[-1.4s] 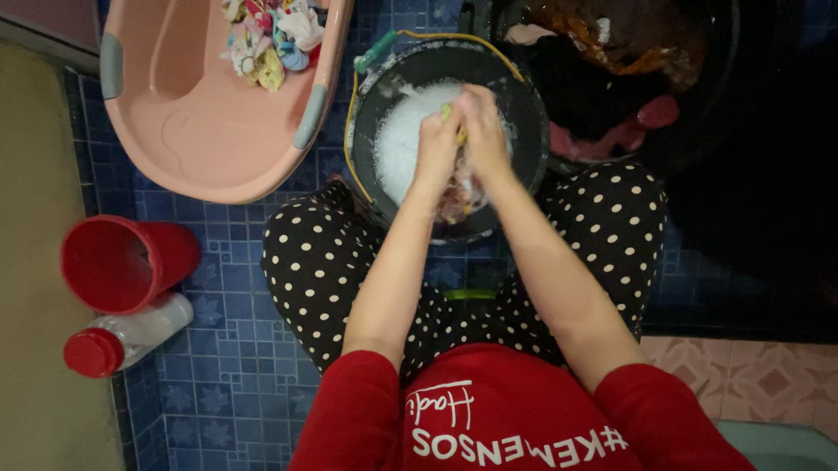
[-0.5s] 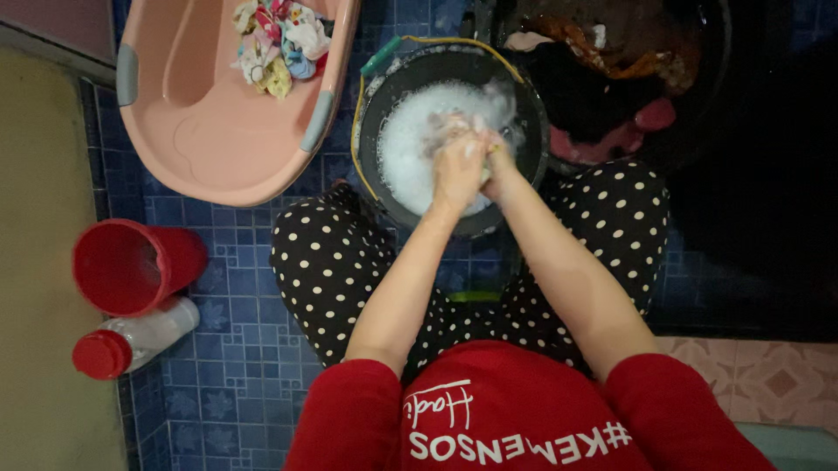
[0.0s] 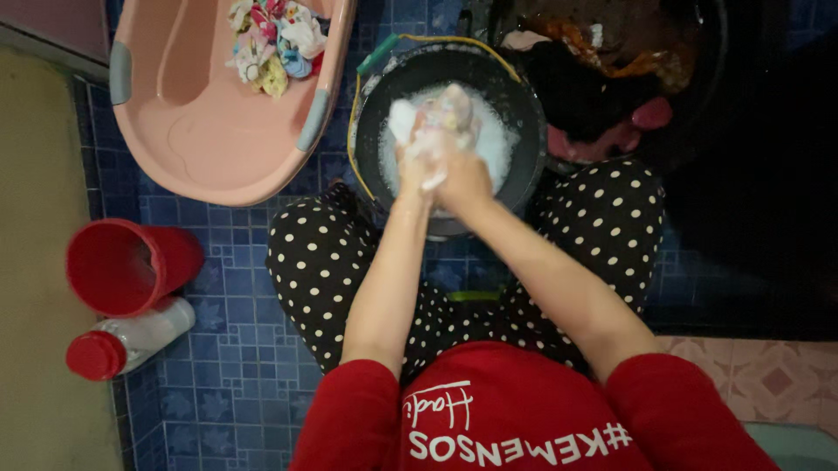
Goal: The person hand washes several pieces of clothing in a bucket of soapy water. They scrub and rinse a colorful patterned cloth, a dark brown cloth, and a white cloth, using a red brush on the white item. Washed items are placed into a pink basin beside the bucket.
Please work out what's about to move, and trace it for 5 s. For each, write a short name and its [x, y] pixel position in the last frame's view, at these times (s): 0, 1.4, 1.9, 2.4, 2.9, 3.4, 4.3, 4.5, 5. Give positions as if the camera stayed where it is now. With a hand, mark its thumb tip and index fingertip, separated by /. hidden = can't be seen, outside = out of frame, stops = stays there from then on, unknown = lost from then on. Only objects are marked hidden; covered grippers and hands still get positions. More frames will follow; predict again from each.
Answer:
colorful patterned cloth: [443, 124] [477, 147] [464, 139] [445, 128] [466, 151] [463, 155] [463, 121] [464, 134] [470, 101]
left hand: [424, 115]/[440, 110] [462, 120]/[471, 117] [459, 120]/[463, 114] [434, 116]/[442, 98] [432, 108]/[447, 109] [438, 105]/[453, 103] [395, 104]/[436, 97] [394, 88]/[429, 86] [462, 116]/[493, 113]
right hand: [429, 160]/[440, 143] [480, 112]/[480, 101] [475, 119]/[477, 116] [428, 163]/[437, 156] [447, 141]/[446, 115] [457, 116]/[468, 95] [475, 132]/[469, 104] [484, 163]/[466, 129] [466, 51]/[465, 27]

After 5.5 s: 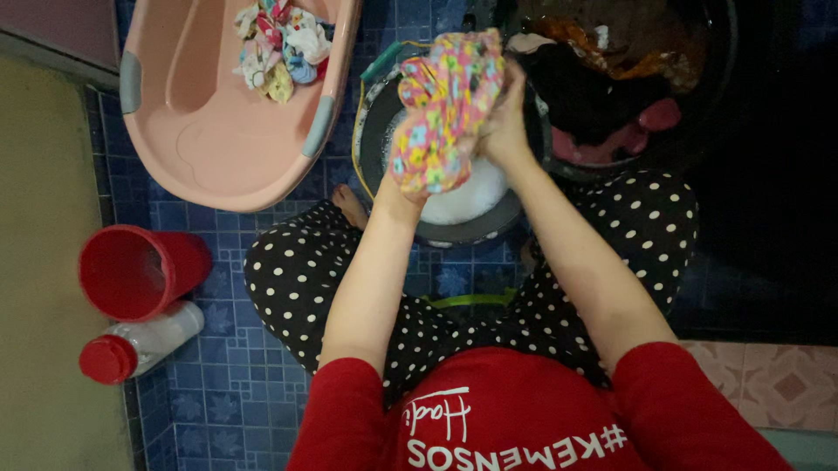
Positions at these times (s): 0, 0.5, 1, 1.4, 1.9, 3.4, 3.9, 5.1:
colorful patterned cloth: [445, 111] [443, 130] [449, 145] [456, 154] [462, 158] [479, 148] [462, 134] [418, 91]
left hand: [429, 113]/[462, 104] [400, 134]/[426, 121] [466, 171]/[469, 162] [458, 155]/[471, 150] [485, 171]/[489, 160] [496, 171]/[481, 134] [479, 158]/[463, 143] [444, 132]/[414, 110]
right hand: [454, 120]/[495, 57] [482, 135]/[474, 101] [463, 117]/[466, 85] [482, 140]/[448, 65] [457, 113]/[466, 93] [462, 102]/[466, 99] [454, 98]/[449, 74] [419, 176]/[415, 150]

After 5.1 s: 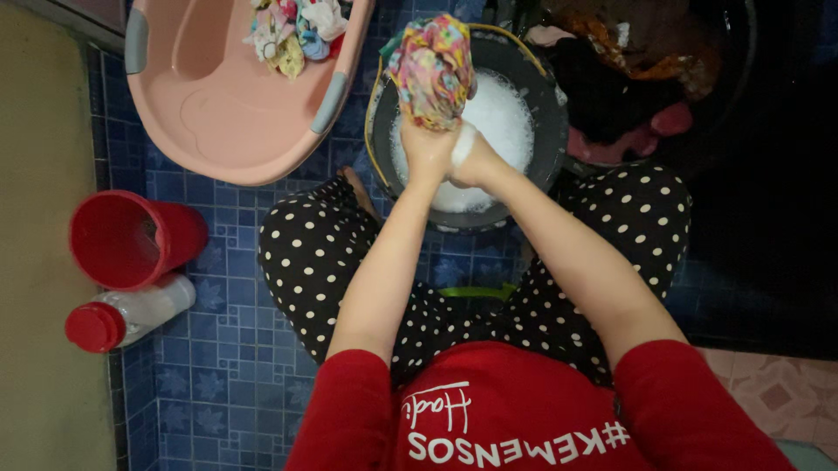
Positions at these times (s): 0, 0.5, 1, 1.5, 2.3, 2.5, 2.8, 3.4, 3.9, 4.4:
colorful patterned cloth: [432, 76] [373, 28] outside stops
dark brown cloth: [651, 22] [651, 22] [651, 22] [651, 22] [651, 22] [642, 19] [647, 30] [632, 70] [635, 61] [597, 57]
white cloth: [623, 33] [623, 33] [623, 33] [623, 33] [623, 33] [618, 50] [628, 71] [688, 117] [672, 95] [672, 101]
left hand: [459, 118]/[431, 94] [362, 36]/[315, 22] [481, 39]/[471, 23] [609, 78]/[601, 55] [601, 68]/[582, 62] [603, 66]/[583, 62] [599, 66]/[583, 58] [612, 115]/[625, 94] [641, 90]/[632, 75] [597, 3]/outside
right hand: [429, 162]/[427, 135] [388, 81]/[424, 13] [517, 54]/[515, 52] [574, 118]/[606, 98] [607, 59]/[644, 27] [598, 64]/[614, 56] [608, 83]/[617, 76] [651, 136]/[670, 135] [694, 93]/[697, 103] [721, 84]/[715, 88]

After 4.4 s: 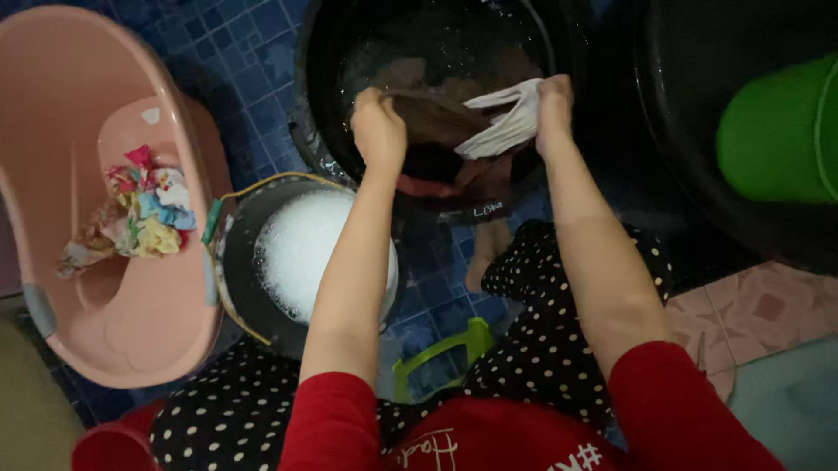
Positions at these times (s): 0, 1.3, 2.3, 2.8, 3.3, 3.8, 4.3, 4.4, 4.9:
dark brown cloth: [432, 115] [418, 99] [401, 87] [382, 100] [387, 100] [417, 82] [411, 93] [413, 76] [327, 138]
white cloth: [505, 120] [483, 129] [501, 93] [507, 98] [507, 98] [527, 75] [502, 105] stops
left hand: [384, 102]/[379, 95] [364, 96]/[352, 74] [362, 90]/[330, 76] [449, 136]/[421, 71] [444, 130]/[460, 72] [413, 89]/[400, 80] [387, 69]/[391, 65] [376, 73]/[378, 66] [235, 190]/[247, 165]
right hand: [538, 80]/[538, 83] [521, 122]/[522, 107] [526, 126]/[549, 109] [459, 126]/[469, 96] [441, 147]/[452, 140] [560, 60]/[574, 64] [420, 135]/[433, 86] [416, 136]/[422, 96] [366, 129]/[330, 121]

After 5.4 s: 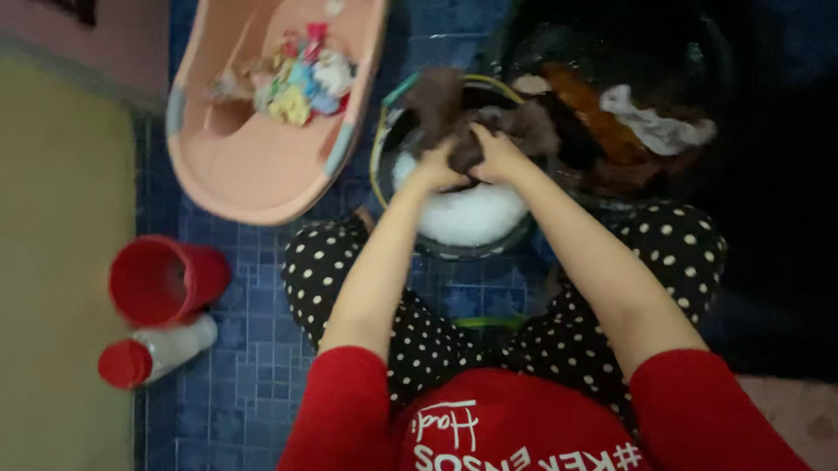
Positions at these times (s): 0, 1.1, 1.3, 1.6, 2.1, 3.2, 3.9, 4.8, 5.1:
dark brown cloth: [471, 128] [513, 129] [516, 125] [468, 131] hidden [466, 152] [489, 137] [479, 143] [489, 135]
left hand: [466, 177]/[451, 134] [453, 165]/[444, 137] [455, 131]/[441, 100] [448, 205]/[451, 173] [468, 190]/[463, 169] [465, 161]/[444, 105] [490, 179]/[468, 132] [422, 162]/[422, 132] [437, 159]/[439, 131]
right hand: [466, 163]/[474, 134] [550, 105]/[541, 118] [556, 104]/[554, 111] [500, 134]/[488, 123] [463, 187]/[463, 176] [482, 146]/[483, 128] [484, 157]/[488, 99] [533, 115]/[534, 104] [553, 98]/[560, 85]

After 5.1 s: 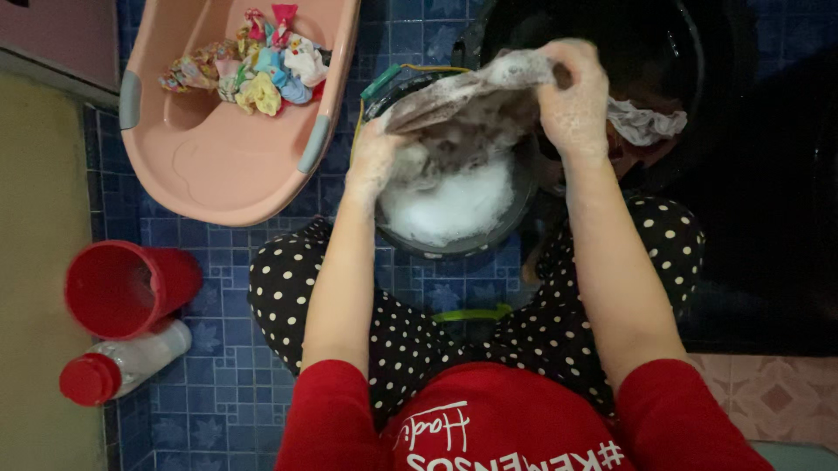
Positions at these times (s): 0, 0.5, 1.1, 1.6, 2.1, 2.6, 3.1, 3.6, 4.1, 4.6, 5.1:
dark brown cloth: [465, 111] [428, 131] [427, 127] [455, 120] [449, 131] [490, 116] [426, 137] [453, 153] [464, 156] [461, 158] [449, 152]
left hand: [411, 137]/[413, 107] [393, 116]/[385, 87] [391, 124]/[393, 93] [384, 132]/[366, 99] [433, 134]/[428, 85] [391, 142]/[394, 128] [400, 138]/[390, 113] [435, 146]/[447, 133] [445, 133]/[435, 129] [469, 146]/[471, 131] [451, 143]/[459, 136]
right hand: [531, 73]/[539, 58] [488, 115]/[490, 102] [483, 150]/[493, 116] [563, 77]/[562, 74] [438, 143]/[452, 95] [561, 63]/[565, 50] [477, 123]/[466, 115] [415, 208]/[424, 211] [466, 129]/[466, 118] [477, 116]/[464, 126] [449, 139]/[458, 138]

